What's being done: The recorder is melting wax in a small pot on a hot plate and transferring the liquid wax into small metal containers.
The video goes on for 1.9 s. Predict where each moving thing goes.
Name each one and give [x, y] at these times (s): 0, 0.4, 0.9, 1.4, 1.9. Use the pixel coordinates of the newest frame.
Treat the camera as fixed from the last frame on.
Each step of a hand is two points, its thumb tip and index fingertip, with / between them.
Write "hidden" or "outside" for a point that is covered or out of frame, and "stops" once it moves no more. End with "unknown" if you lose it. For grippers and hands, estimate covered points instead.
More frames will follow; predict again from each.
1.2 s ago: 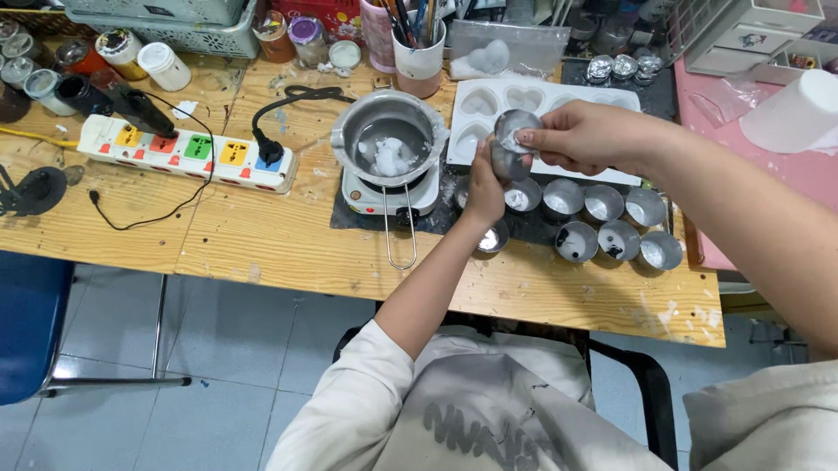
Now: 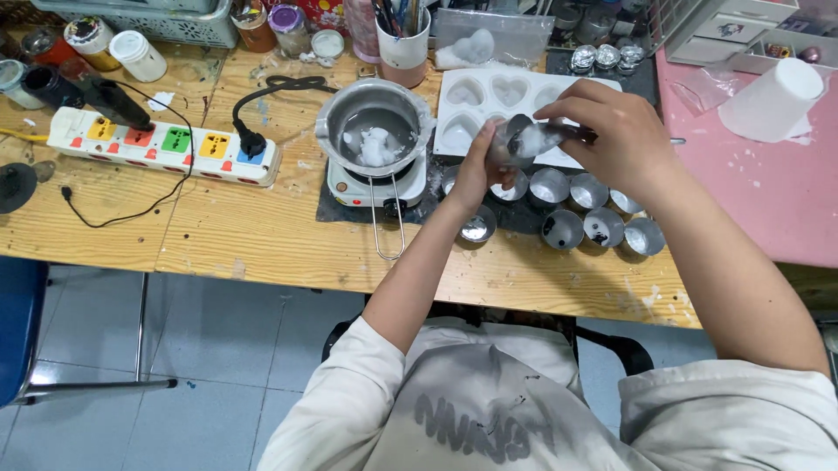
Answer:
small round metal cup: [507, 148] [544, 191] [526, 218] stops
metal spoon: [566, 133] [618, 148] [589, 174] [573, 169] [573, 164]
small white wax lump: [529, 140] [581, 149] hidden hidden hidden
left hand: [486, 123]/[515, 136] [537, 220]/[548, 169] [561, 198]/[557, 156] [545, 156]/[550, 150] [451, 77]/[453, 86]
right hand: [563, 142]/[543, 119] [610, 161]/[594, 131] [574, 193]/[556, 154] [568, 181]/[572, 161] [567, 172]/[579, 159]

